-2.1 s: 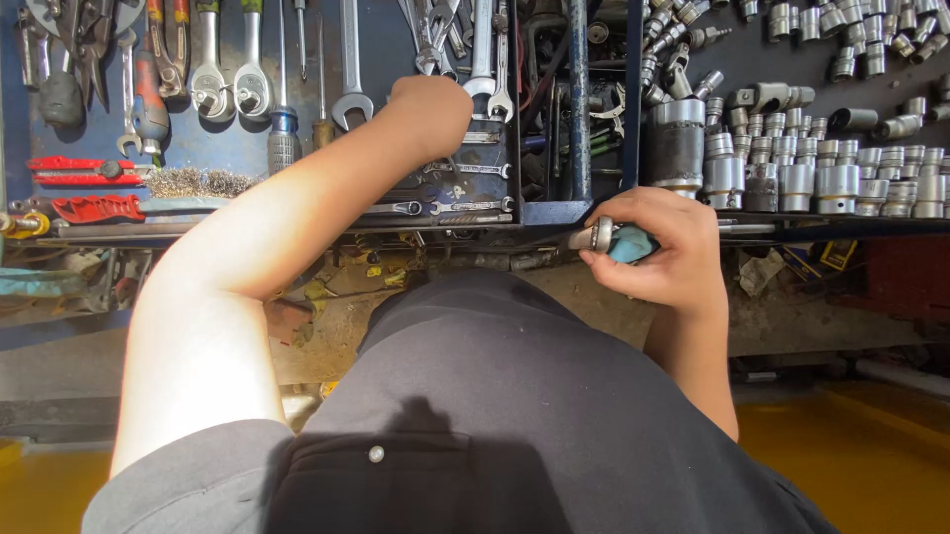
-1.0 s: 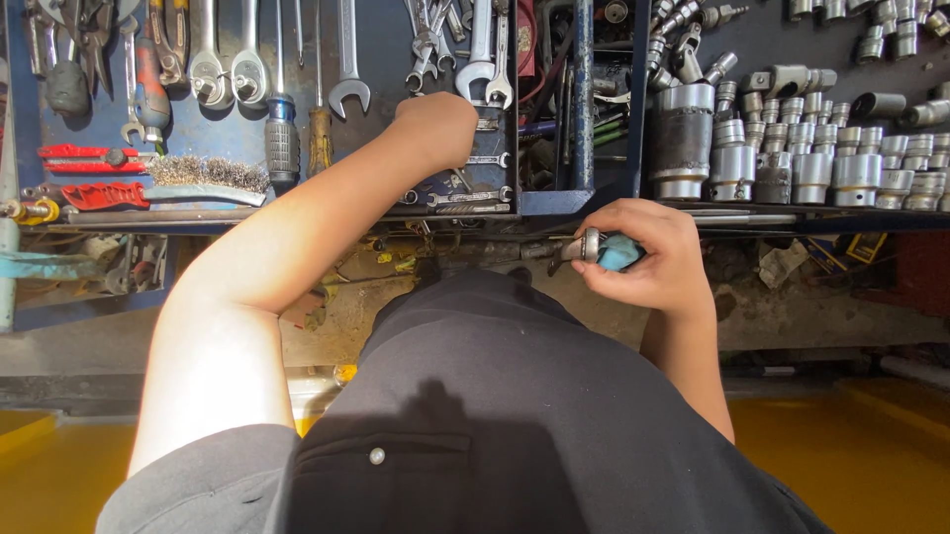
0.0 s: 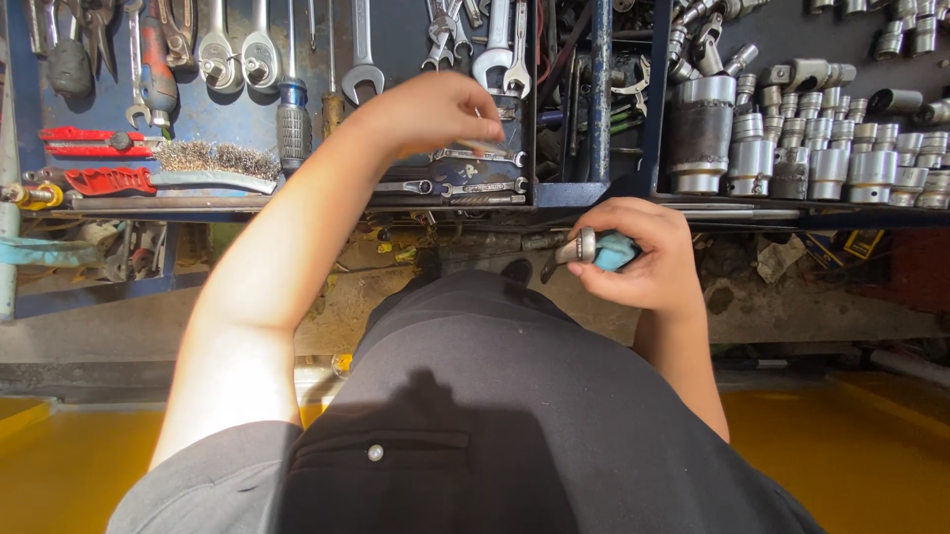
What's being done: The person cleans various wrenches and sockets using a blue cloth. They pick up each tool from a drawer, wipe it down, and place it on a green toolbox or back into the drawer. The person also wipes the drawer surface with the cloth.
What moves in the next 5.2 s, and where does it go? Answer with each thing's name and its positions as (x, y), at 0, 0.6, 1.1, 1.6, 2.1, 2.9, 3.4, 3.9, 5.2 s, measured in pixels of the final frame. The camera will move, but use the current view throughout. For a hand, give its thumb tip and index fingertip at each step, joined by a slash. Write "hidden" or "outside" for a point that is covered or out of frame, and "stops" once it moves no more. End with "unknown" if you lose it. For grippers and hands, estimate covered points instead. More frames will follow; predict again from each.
blue cloth: (615, 251) (499, 169) (451, 185) (401, 202) hidden hidden hidden hidden hidden
short single-ended ring wrench: (572, 251) (357, 242) (236, 267) (242, 242) (202, 262) (199, 274) (214, 285) (225, 285) (226, 301)
small silver wrench: (482, 147) (374, 305) (255, 321) (272, 301) (264, 294) (279, 292) (293, 302) (301, 304) (300, 317)
small silver wrench: (484, 156) (484, 156) (511, 143) (413, 163) (347, 269) (333, 266) (346, 272) (352, 271) (349, 282)
small silver open-ended wrench: (484, 187) (484, 187) (484, 187) (484, 187) (484, 187) (462, 197) (464, 190) (459, 149) (465, 156)
left hand: (499, 135)/(496, 135) (382, 271)/(408, 262) (259, 284)/(306, 268) (291, 268)/(306, 249) (287, 248)/(286, 241) (285, 247)/(285, 246) (297, 255)/(300, 253) (309, 258)/(312, 256) (304, 273)/(300, 267)
right hand: (573, 265)/(582, 235) (458, 183)/(464, 162) (489, 154)/(491, 142) (362, 206)/(372, 192) (395, 224)/(399, 215) (474, 197)/(478, 189) (475, 197)/(478, 189) (475, 147)/(476, 144) (485, 155)/(481, 146)

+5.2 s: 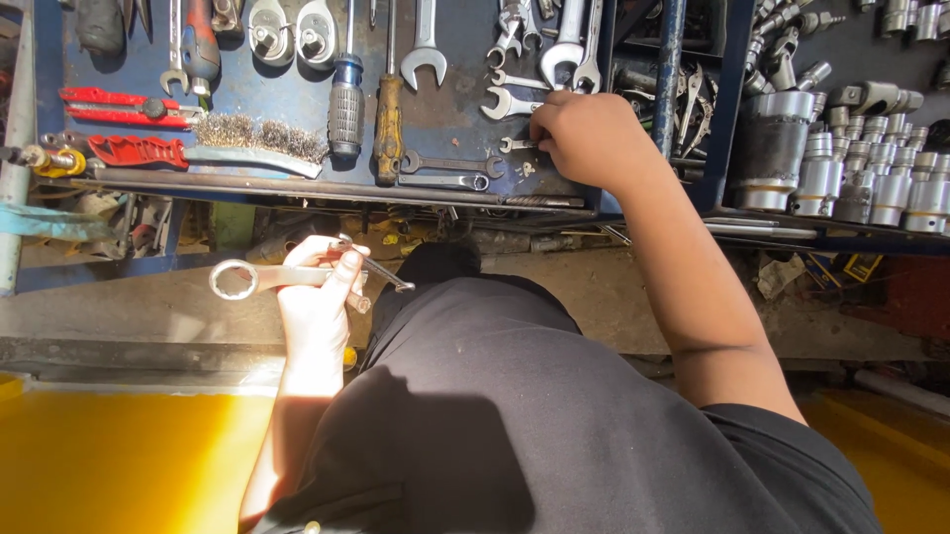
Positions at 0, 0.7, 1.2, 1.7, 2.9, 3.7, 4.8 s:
blue cloth: hidden hidden hidden hidden (546, 141) (501, 193) (638, 97)
short single-ended ring wrench: (273, 277) (273, 271) (267, 264) (249, 244) (227, 188) (415, 176) (618, 28)
small silver wrench: (356, 300) (355, 295) (347, 289) (331, 272) hidden hidden hidden
small silver wrench: (377, 267) (377, 262) (368, 258) (352, 243) (345, 212) (454, 240) (472, 286)
small silver open-ended wrench: (527, 144) (526, 145) (526, 137) (531, 138) (518, 123) hidden (544, 140)
left hand: (356, 254)/(351, 246) (358, 251)/(357, 244) (350, 246)/(348, 241) (334, 231)/(332, 224) (326, 186)/(326, 185) (464, 208)/(454, 211) (471, 248)/(462, 246)
right hand: (547, 145)/(543, 136) (540, 147)/(544, 136) (544, 142)/(547, 132) (551, 143)/(551, 134) (524, 134)/(524, 117) (477, 187)/(467, 131) (646, 16)/(629, 14)

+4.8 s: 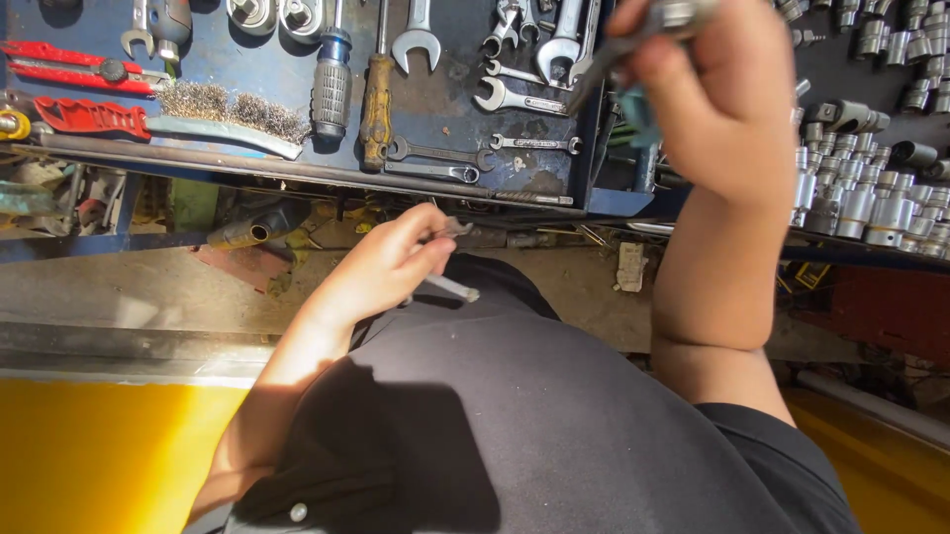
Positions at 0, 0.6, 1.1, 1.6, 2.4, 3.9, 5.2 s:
short single-ended ring wrench: (623, 47) (466, 103) (451, 108) (430, 108) (548, 92) (571, 81) (471, 238)
small silver wrench: hidden (346, 317) (342, 320) (333, 323) (341, 312) (356, 297) hidden
small silver wrench: (448, 285) (373, 294) (367, 297) (360, 299) (370, 294) (387, 281) (488, 289)
left hand: (450, 246)/(441, 243) (363, 261)/(361, 261) (358, 264)/(355, 263) (349, 267)/(345, 266) (362, 260)/(360, 257) (383, 247)/(382, 243) (493, 261)/(502, 256)
right hand: (653, 41)/(636, 35) (459, 128)/(469, 109) (444, 138)/(467, 110) (431, 132)/(446, 102) (528, 108)/(552, 89) (556, 100)/(582, 81) (546, 174)/(545, 161)

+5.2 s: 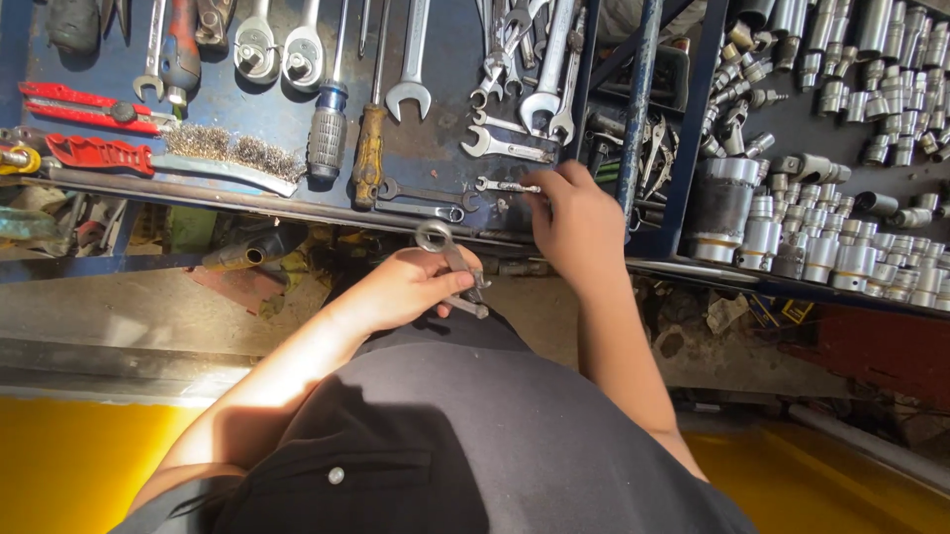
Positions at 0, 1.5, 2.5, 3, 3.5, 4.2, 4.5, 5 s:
blue cloth: hidden (586, 273) (550, 213) hidden hidden hidden hidden (564, 269)
short single-ended ring wrench: (450, 255) (520, 267) (486, 185) (542, 183) (558, 183) (560, 172) (557, 156) (515, 225)
small silver wrench: (465, 306) (487, 313) (438, 251) (414, 276) (413, 268) (418, 259) (413, 263) (398, 246)
small silver open-ended wrench: (509, 185) (592, 253) (572, 128) (602, 120) (590, 118) (585, 181) (591, 152) (606, 207)
left hand: (470, 278)/(479, 274) (504, 298)/(487, 297) (435, 225)/(450, 224) (412, 251)/(428, 237) (415, 246)/(430, 238) (421, 236)/(436, 231) (417, 241)/(432, 237) (431, 253)/(439, 251)
right hand: (523, 197)/(522, 184) (540, 262)/(547, 252) (531, 132)/(535, 154) (565, 138)/(579, 151) (569, 142)/(584, 141) (578, 131)/(590, 129) (591, 115)/(598, 114) (563, 203)/(556, 210)

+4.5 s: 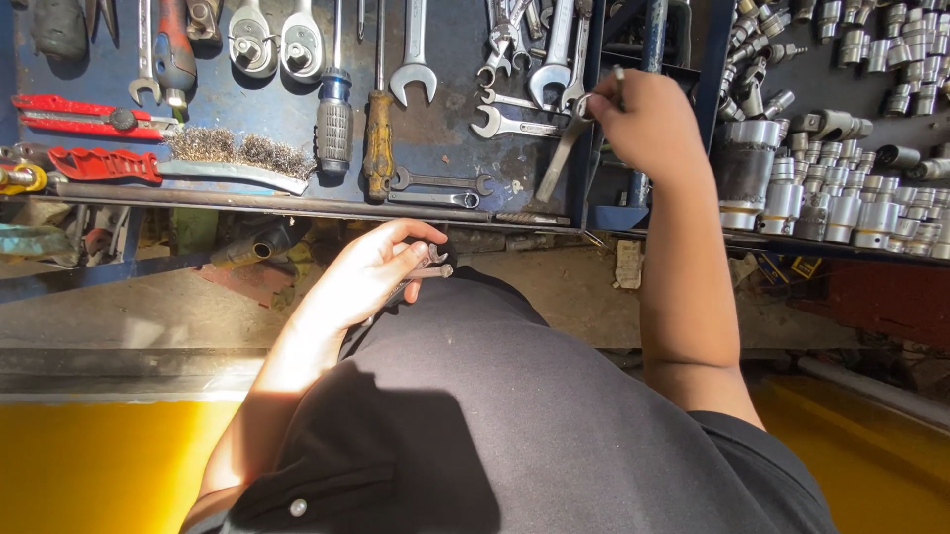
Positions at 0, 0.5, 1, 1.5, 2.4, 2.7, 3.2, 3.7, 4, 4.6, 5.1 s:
blue cloth: hidden (578, 269) (448, 299) (315, 263) (334, 246) (387, 256) (429, 255) (441, 255) (445, 256) (471, 259) (479, 248)
short single-ended ring wrench: (564, 148) (525, 228) (391, 283) (231, 256) (196, 122) (298, 128) (301, 123) (299, 114) (290, 112) (288, 175) (434, 290)
small silver wrench: (426, 273) (409, 258) (357, 262) hidden hidden hidden hidden hidden hidden hidden hidden
small silver open-ended wrench: (600, 141) (619, 204) (447, 230) (277, 249) (318, 223) (370, 239) (411, 241) (422, 243) (428, 244) (438, 253) (446, 236)
left hand: (428, 251)/(443, 244) (443, 264)/(451, 259) (366, 237)/(389, 259) (203, 227)/(254, 229) (192, 158)/(190, 107) (264, 126)/(284, 122) (258, 114)/(277, 115) (256, 110)/(273, 114) (240, 100)/(262, 100) (288, 159)/(331, 133) (449, 264)/(464, 261)
right hand: (597, 103)/(604, 100) (573, 202)/(566, 210) (412, 241)/(411, 250) (291, 209)/(281, 208) (326, 184)/(328, 185) (384, 203)/(385, 207) (423, 205)/(424, 212) (433, 207)/(432, 212) (439, 210)/(438, 215) (452, 221)/(469, 211) (437, 241)/(459, 217)

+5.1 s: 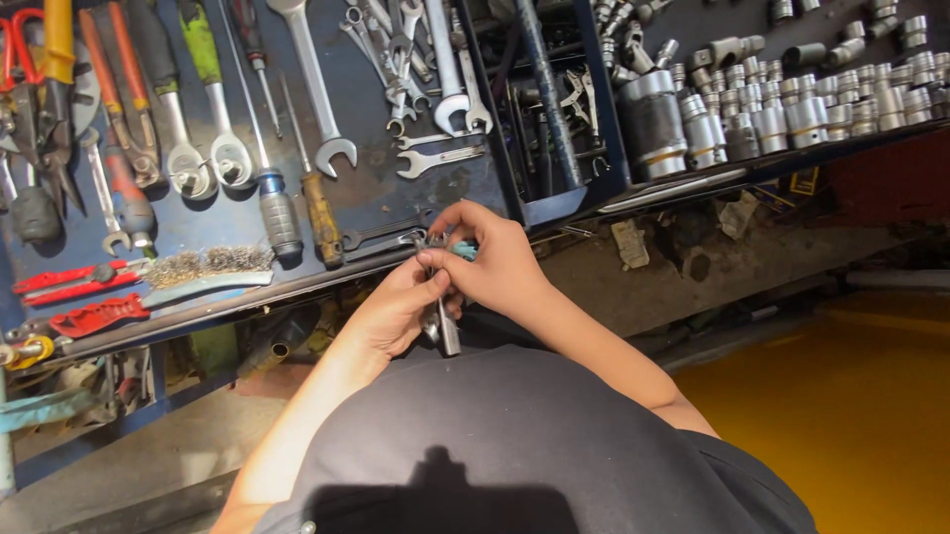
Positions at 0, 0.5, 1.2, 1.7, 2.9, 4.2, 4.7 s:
blue cloth: (465, 251) (510, 265) (515, 216) (431, 284) hidden (345, 438) (291, 471)
short single-ended ring wrench: (442, 304) (418, 287) (326, 329) (325, 295) (541, 237) (189, 443) (147, 487)
left hand: (446, 276)/(459, 270) (412, 245)/(430, 252) (315, 283)/(346, 301) (317, 255)/(344, 245) (555, 236)/(558, 234) (163, 435)/(189, 429) (116, 483)/(143, 473)
right hand: (427, 258)/(438, 231) (486, 237)/(480, 224) (514, 200)/(503, 201) (423, 276)/(400, 254) (528, 282)/(536, 297) (268, 454)/(242, 438) (209, 494)/(203, 483)

